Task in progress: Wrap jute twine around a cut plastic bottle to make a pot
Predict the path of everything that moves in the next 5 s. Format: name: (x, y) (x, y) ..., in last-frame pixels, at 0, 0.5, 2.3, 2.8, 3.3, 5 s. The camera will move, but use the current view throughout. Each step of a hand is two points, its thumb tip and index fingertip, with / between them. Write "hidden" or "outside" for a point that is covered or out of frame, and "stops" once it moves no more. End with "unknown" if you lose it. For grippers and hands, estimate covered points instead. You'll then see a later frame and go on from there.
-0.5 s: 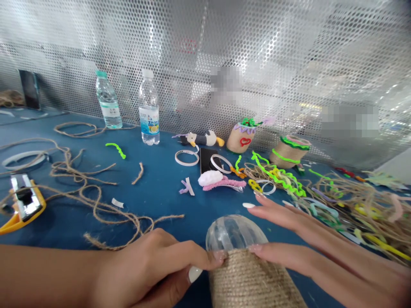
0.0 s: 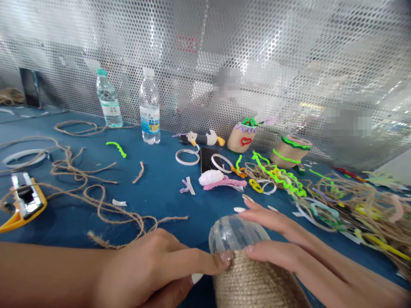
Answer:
twine-wrapped cut plastic bottle: (250, 270) (249, 268) (250, 269) (249, 269) (246, 265) (238, 270)
left hand: (190, 277)/(229, 266) (194, 278)/(228, 269) (193, 279)/(231, 274) (193, 279)/(226, 275) (192, 275)/(229, 263) (188, 283)/(230, 279)

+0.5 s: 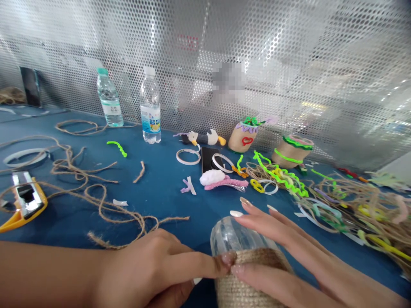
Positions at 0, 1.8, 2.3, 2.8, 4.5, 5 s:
twine-wrapped cut plastic bottle: (252, 270) (253, 271) (253, 271) (250, 267) (241, 272) (243, 273)
left hand: (196, 280)/(230, 271) (195, 281)/(234, 277) (195, 281)/(228, 278) (193, 277)/(232, 265) (190, 285)/(233, 281) (189, 282)/(233, 282)

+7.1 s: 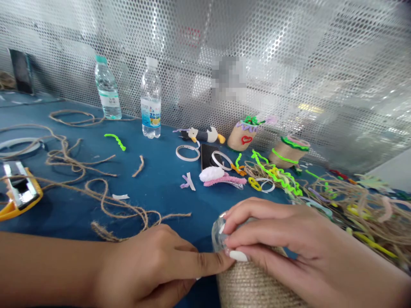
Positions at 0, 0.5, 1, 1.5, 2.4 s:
twine-wrapped cut plastic bottle: (249, 269) (250, 272) (250, 270) (250, 267) (225, 253)
left hand: (192, 277)/(243, 265) (190, 276)/(241, 264) (194, 276)/(242, 264) (192, 274)/(243, 260) (177, 264)/(211, 229)
right hand: (236, 242)/(222, 260) (238, 242)/(224, 263) (240, 241)/(223, 262) (248, 272)/(222, 235) (226, 258)/(198, 200)

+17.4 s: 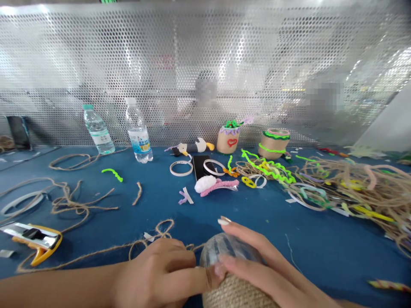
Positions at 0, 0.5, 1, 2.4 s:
twine-wrapped cut plastic bottle: (235, 277) (233, 275) (230, 270) (237, 268)
left hand: (190, 296)/(225, 276) (191, 284)/(228, 262) (189, 279)/(220, 249) (191, 285)/(223, 248)

